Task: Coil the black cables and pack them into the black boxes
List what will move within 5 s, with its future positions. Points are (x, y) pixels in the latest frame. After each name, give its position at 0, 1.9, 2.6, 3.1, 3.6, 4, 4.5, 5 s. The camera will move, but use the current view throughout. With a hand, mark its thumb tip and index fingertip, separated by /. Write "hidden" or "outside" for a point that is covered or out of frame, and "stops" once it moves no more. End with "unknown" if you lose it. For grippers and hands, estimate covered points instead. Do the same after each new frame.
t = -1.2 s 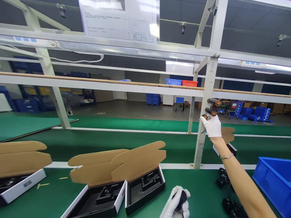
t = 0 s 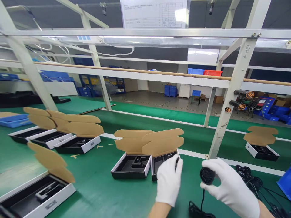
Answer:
black cable with round device: (207, 176) (178, 158) (188, 142) (206, 138) (206, 138) hidden hidden hidden
black cable with round device: hidden hidden hidden hidden (267, 162) (209, 170) (196, 166) (203, 177)
open box with black tray: (164, 157) (179, 161) (188, 135) (221, 131) stops
open box with black tray: (132, 159) (132, 159) (134, 155) (152, 157) (181, 161) stops
round orange and black sticker: hidden hidden hidden hidden hidden hidden (226, 109) (205, 177)
left hand: (183, 169)/(181, 160) (183, 153)/(183, 166) (152, 165)/(154, 158) unknown
right hand: (204, 181)/(200, 168) (187, 158)/(182, 155) (188, 153)/(189, 151) unknown

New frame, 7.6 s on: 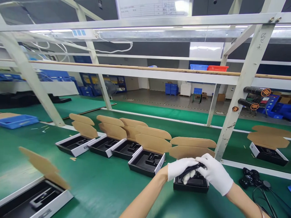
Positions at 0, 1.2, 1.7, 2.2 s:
black cable with round device: (192, 170) (178, 137) hidden hidden
open box with black tray: (191, 168) (180, 130) (205, 128) (205, 128)
open box with black tray: (149, 154) hidden hidden (194, 165)
open box with black tray: (127, 144) (127, 144) (145, 152) (161, 160)
right hand: (200, 166)/(195, 162) (178, 142)/(180, 140) unknown

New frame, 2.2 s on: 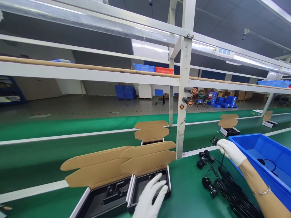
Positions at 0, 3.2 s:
black cable with round device: (215, 142) (132, 196)
left hand: (164, 188)/(166, 182) (119, 212)/(130, 205)
right hand: (219, 141)/(219, 148) (145, 210)/(139, 180)

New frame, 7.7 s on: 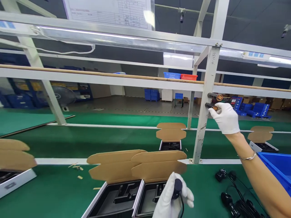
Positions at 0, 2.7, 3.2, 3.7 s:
black cable with round device: (177, 188) (171, 186) (164, 191) (145, 210)
right hand: (212, 108)/(216, 106) (182, 189)/(174, 177) (175, 189)/(172, 184) (155, 217)/(149, 189)

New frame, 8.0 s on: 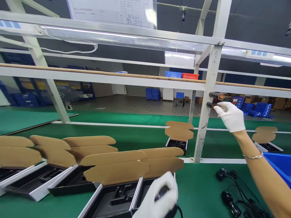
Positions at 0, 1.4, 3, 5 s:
black cable with round device: hidden (194, 191) (147, 216) hidden
right hand: (214, 108)/(217, 107) (196, 199)/(183, 184) outside/(137, 204) unknown

